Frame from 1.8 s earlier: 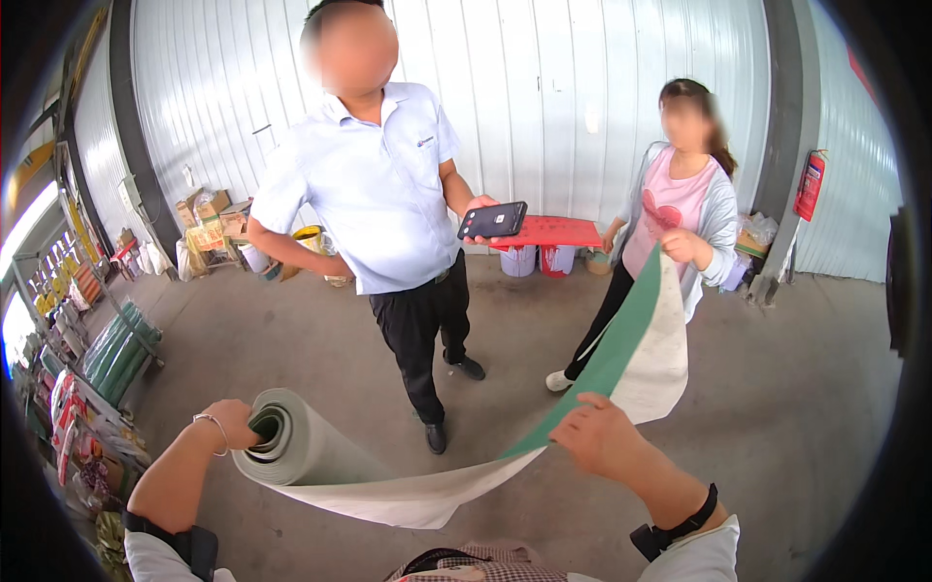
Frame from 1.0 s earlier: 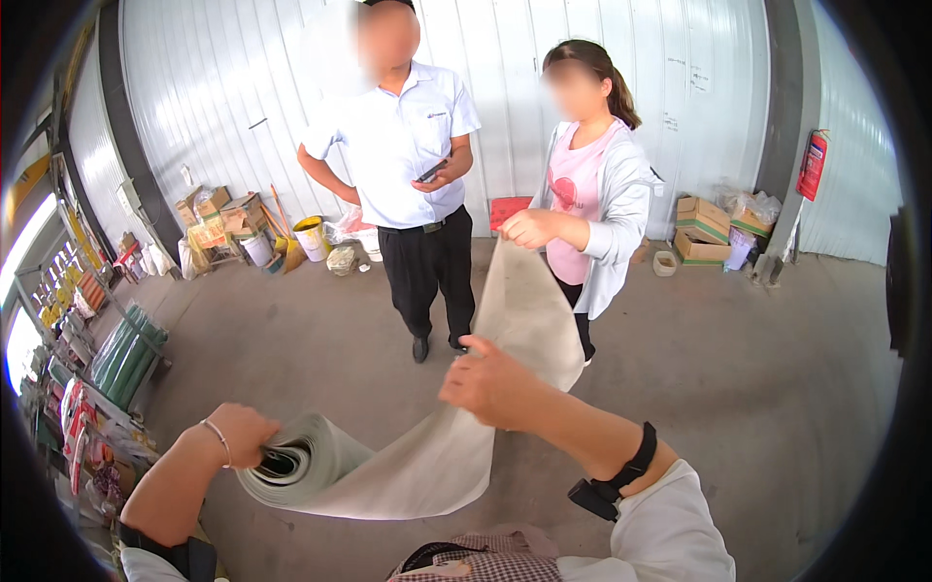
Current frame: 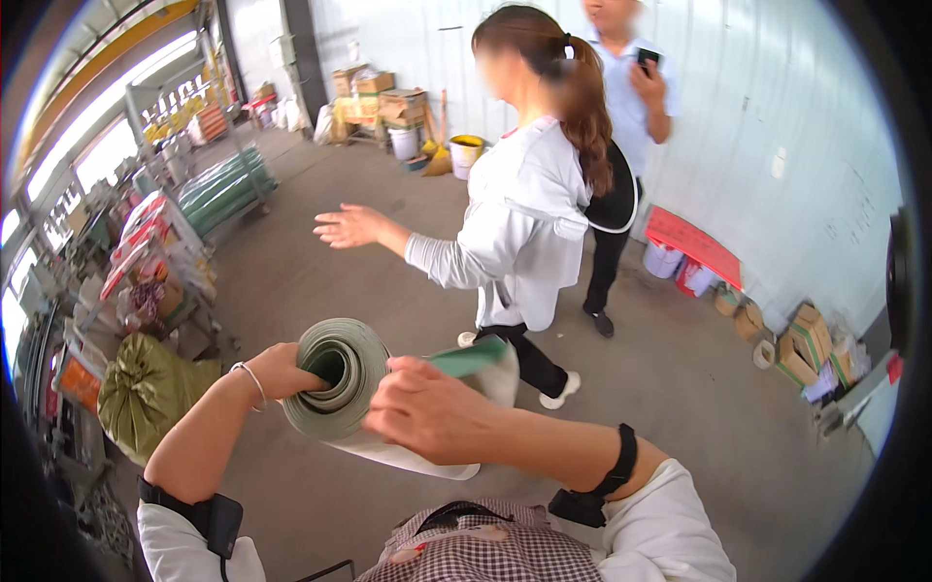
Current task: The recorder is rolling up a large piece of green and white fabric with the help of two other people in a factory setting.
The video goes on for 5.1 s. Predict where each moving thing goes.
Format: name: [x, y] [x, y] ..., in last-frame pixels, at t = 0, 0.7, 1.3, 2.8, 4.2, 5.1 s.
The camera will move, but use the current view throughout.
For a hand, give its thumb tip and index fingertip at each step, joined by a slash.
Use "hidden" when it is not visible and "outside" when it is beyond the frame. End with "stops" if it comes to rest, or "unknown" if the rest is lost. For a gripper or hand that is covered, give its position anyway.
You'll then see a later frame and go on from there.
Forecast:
green and white fabric roll: [364, 400] [332, 422] [308, 429] [232, 429] [300, 408] [335, 392]
left hand: [326, 385]/[314, 364] [282, 366]/[303, 355] [240, 413]/[223, 404] [181, 452]/[178, 454] [250, 413]/[211, 372] [315, 344]/[284, 287]
right hand: [394, 432]/[381, 418] [459, 517]/[451, 504] [515, 344]/[511, 342] [508, 220]/[506, 218] [312, 336]/[296, 328] [370, 389]/[337, 319]

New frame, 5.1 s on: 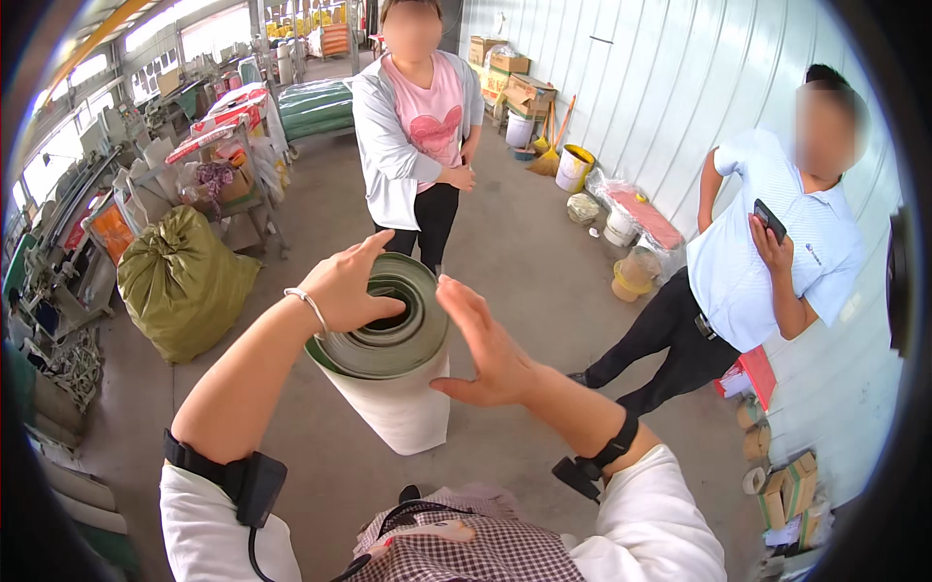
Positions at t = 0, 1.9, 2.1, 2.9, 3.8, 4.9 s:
green and white fabric roll: [390, 364] [675, 541] [678, 537] [655, 580] outside [682, 521]
left hand: [391, 307]/[380, 234] [369, 444]/[362, 440] [375, 441]/[366, 438] [381, 447]/[372, 444] [391, 444]/[382, 440] [445, 419]/[450, 424]
right hand: [436, 380]/[436, 298] [744, 522]/[763, 528] [740, 522]/[759, 527] [720, 577]/outside outside [756, 492]/[772, 506]

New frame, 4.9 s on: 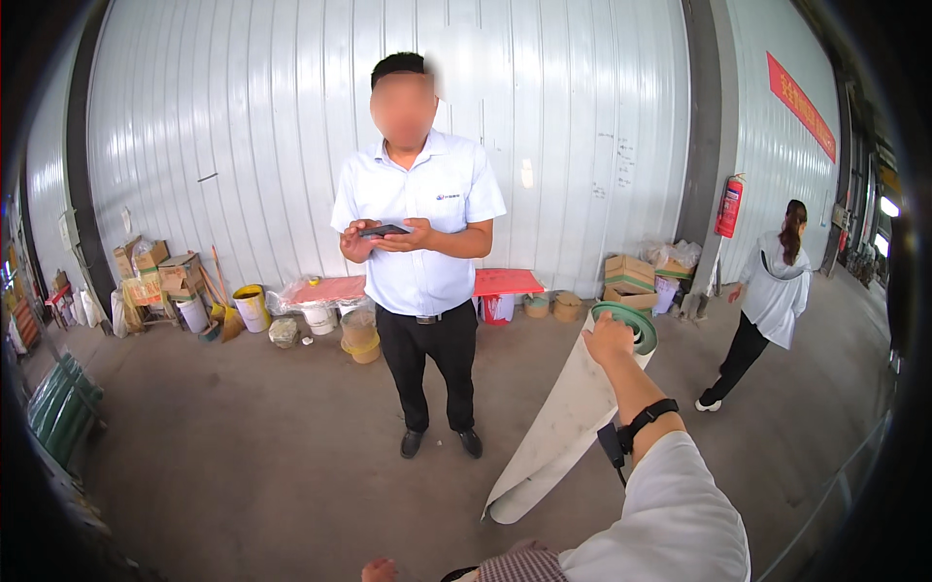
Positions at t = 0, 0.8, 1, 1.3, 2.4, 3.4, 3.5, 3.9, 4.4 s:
green and white fabric roll: [571, 404] [571, 409] [575, 408] [582, 408] [584, 411] [503, 389] [508, 386] [609, 396] [721, 420]
left hand: [378, 559]/[386, 558] [496, 490]/[490, 470] [499, 474]/[492, 459] [496, 483]/[487, 468] [448, 531]/[448, 521] [433, 463]/[403, 424] [443, 463]/[417, 428] [381, 529]/[382, 524] [400, 545]/[396, 546]
right hand: [583, 334]/[607, 320] [576, 341]/[600, 326] [585, 340]/[608, 324] [598, 345]/[620, 330] [605, 350]/[625, 338] [457, 381]/[458, 357] [479, 371]/[484, 347] [624, 397]/[638, 375] outside

